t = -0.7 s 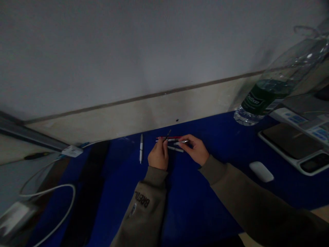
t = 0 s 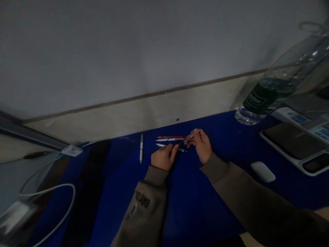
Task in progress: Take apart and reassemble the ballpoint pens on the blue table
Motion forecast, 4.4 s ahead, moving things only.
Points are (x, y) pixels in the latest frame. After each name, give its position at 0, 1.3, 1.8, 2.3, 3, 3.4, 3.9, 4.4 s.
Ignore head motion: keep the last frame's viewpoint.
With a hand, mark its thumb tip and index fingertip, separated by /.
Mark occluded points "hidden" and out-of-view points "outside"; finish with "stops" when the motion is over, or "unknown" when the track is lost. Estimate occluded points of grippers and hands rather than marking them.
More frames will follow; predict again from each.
white ballpoint pen: (192, 136) (190, 138) (187, 140) (182, 143) stops
left hand: (177, 146)/(172, 152) (178, 148)/(173, 153) (178, 148)/(174, 152) (180, 150)/(176, 149) (178, 149)/(177, 146) (180, 150)/(180, 143) (182, 151)/(180, 145) (182, 152)/(181, 147)
right hand: (196, 130)/(193, 134) (191, 132)/(191, 137) (186, 136)/(189, 140) (179, 145)/(182, 145) (181, 142)/(180, 141) (180, 142)/(183, 145) (181, 142)/(184, 150) (182, 143)/(179, 140)

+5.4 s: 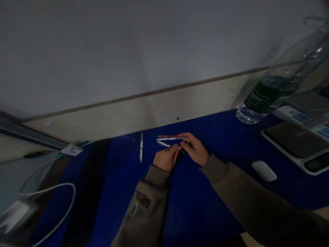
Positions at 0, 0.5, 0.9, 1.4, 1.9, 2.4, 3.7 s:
white ballpoint pen: (180, 144) (180, 144) (180, 144) (172, 143) (170, 143) (174, 144) (177, 140)
left hand: (180, 150)/(178, 151) (182, 150)/(179, 150) (182, 151)/(179, 148) (167, 145)/(166, 140) (168, 146)/(164, 139) (173, 144)/(169, 144) (165, 140)/(169, 146)
right hand: (181, 142)/(178, 137) (181, 143)/(177, 138) (181, 142)/(177, 135) (181, 142)/(177, 143) (174, 155)/(172, 151) (180, 144)/(177, 146) (187, 134)/(187, 140)

